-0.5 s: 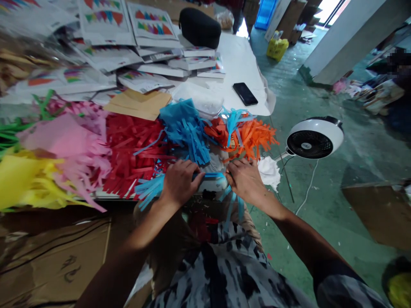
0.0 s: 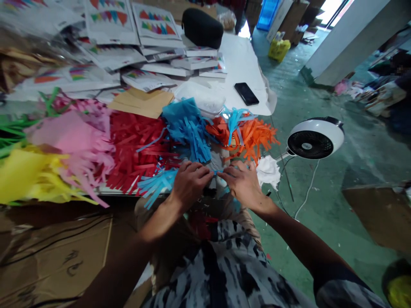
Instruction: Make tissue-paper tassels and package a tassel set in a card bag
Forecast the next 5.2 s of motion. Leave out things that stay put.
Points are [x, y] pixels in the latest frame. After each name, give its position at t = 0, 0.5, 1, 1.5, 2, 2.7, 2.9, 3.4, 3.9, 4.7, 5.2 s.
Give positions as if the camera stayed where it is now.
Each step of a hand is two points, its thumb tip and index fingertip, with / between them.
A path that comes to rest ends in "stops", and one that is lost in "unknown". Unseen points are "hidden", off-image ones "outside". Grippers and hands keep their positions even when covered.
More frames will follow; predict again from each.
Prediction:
light blue tissue-paper tassel: [216, 172] [220, 173] [215, 173] [216, 173] [215, 192] [220, 203] [218, 219] [224, 191] [208, 185] [201, 178] [198, 179]
left hand: [206, 177]/[214, 175] [211, 177]/[214, 177] [210, 172]/[205, 171] [204, 171]/[206, 170] [206, 202]/[214, 194] [235, 188]/[235, 182] [236, 184]/[230, 186] [224, 158]/[215, 159] [222, 150]/[211, 152] [204, 145]/[200, 148] [201, 143]/[199, 144]
right hand: [227, 177]/[221, 176] [234, 179]/[230, 177] [224, 171]/[225, 173] [227, 172]/[224, 169] [220, 198]/[219, 196] [240, 176]/[234, 178] [240, 171]/[237, 173] [227, 168]/[223, 155] [228, 150]/[223, 141] [213, 107]/[215, 106] [213, 101]/[213, 104]

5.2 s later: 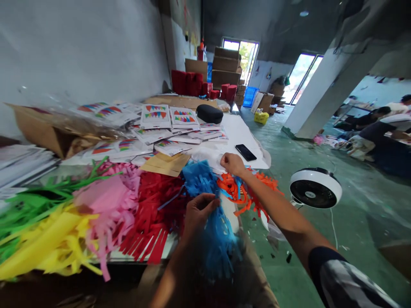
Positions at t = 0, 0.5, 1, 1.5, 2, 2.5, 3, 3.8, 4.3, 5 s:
light blue tissue-paper tassel: [218, 238] [224, 249] [231, 258] [231, 258] [238, 260] [239, 260] [239, 254] [234, 286] [251, 173] [238, 174]
left hand: [220, 200]/[216, 199] [229, 209]/[225, 207] [240, 218]/[235, 216] [244, 219]/[240, 219] [249, 220]/[247, 221] [247, 219]/[245, 220] [249, 221]/[243, 219] [247, 235]/[247, 246] [215, 209]/[216, 211] [155, 205]/[163, 199]
right hand: [223, 161]/[223, 163] [235, 198]/[233, 199] [245, 209]/[240, 211] [249, 211]/[243, 211] [253, 212]/[245, 208] [254, 213]/[246, 211] [257, 212]/[251, 213] [253, 224]/[252, 227] [271, 167]/[264, 161] [196, 189]/[189, 188]

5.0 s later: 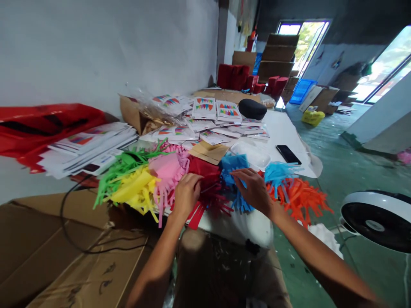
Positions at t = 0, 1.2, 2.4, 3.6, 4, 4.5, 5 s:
red fringed tissue-paper tassel: [205, 175] [194, 192] [215, 205] [323, 191] [287, 193] [268, 229] [277, 230]
left hand: [198, 182]/[204, 179] [182, 183]/[179, 188] [206, 221]/[203, 214] [231, 170]/[229, 164] [267, 204]/[277, 198] [250, 230]/[260, 225] [267, 246]/[277, 223]
right hand: [234, 177]/[228, 176] [198, 180]/[196, 181] [246, 200]/[250, 199] [338, 158]/[332, 158] [276, 208]/[265, 202] [273, 252]/[264, 241] [276, 252]/[268, 236]

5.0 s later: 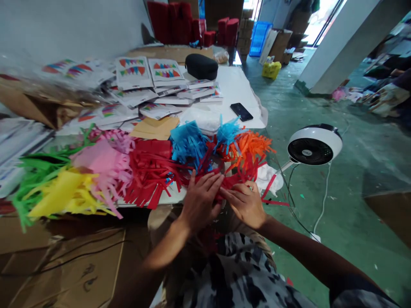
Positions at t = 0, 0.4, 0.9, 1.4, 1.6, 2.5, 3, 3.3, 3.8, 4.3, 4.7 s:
red fringed tissue-paper tassel: [225, 182] [214, 184] [219, 186] [218, 187] [218, 187] [216, 192] [216, 192] [218, 191] [221, 191] [211, 191] [220, 194]
left hand: [218, 197]/[224, 177] [194, 178]/[199, 166] [210, 211]/[218, 189] [205, 200]/[213, 193] [209, 200]/[214, 193] [205, 189]/[202, 194] [205, 187]/[201, 190] [208, 185]/[208, 179] [216, 195]/[216, 191] [190, 193]/[201, 185] [211, 207]/[220, 199]
right hand: [226, 199]/[218, 189] [233, 199]/[223, 190] [225, 205]/[215, 198] [262, 196]/[256, 183] [237, 205]/[228, 190] [229, 191]/[234, 196] [229, 190]/[234, 195] [229, 190]/[232, 187] [233, 205]/[224, 203] [234, 204]/[228, 204] [228, 206]/[223, 200]

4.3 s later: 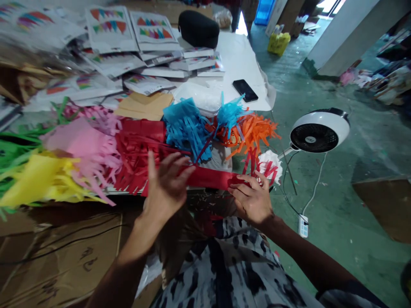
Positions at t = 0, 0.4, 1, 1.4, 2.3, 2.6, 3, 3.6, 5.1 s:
red fringed tissue-paper tassel: [211, 178] [220, 181] [215, 181] [215, 181] [217, 181] [213, 180] [221, 180] [215, 179] [218, 177]
left hand: [187, 180]/[200, 172] [210, 195]/[220, 187] [202, 178]/[199, 181] [203, 176]/[198, 179] [194, 188]/[211, 186] [194, 184]/[202, 183] [213, 183]/[216, 182] [203, 175]/[198, 177] [212, 176]/[210, 177]
right hand: [235, 192]/[228, 192] [228, 194]/[224, 188] [228, 183]/[231, 185] [228, 181]/[232, 184] [228, 190]/[224, 189] [228, 186]/[226, 187] [226, 184]/[226, 182] [227, 178]/[233, 179] [225, 177]/[228, 178]

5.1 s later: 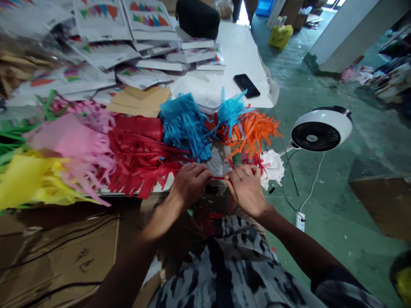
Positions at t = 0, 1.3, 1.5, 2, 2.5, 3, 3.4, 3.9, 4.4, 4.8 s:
red fringed tissue-paper tassel: [218, 178] [214, 195] [218, 190] [210, 230] [211, 223] [206, 184] [200, 208] [197, 183] [192, 176] [191, 174]
left hand: [212, 177]/[210, 178] [209, 203]/[216, 198] [217, 196]/[220, 191] [226, 203]/[224, 203] [226, 188]/[222, 190] [190, 155]/[182, 157] [210, 166]/[200, 166] [213, 138]/[204, 138] [195, 138]/[188, 139] [187, 133]/[186, 135]
right hand: [225, 178]/[228, 179] [221, 196]/[215, 195] [229, 192]/[219, 189] [228, 190]/[220, 189] [224, 181]/[220, 182] [213, 192]/[206, 188] [227, 171]/[219, 157] [213, 106]/[208, 114] [207, 104]/[207, 103] [204, 86]/[203, 92]

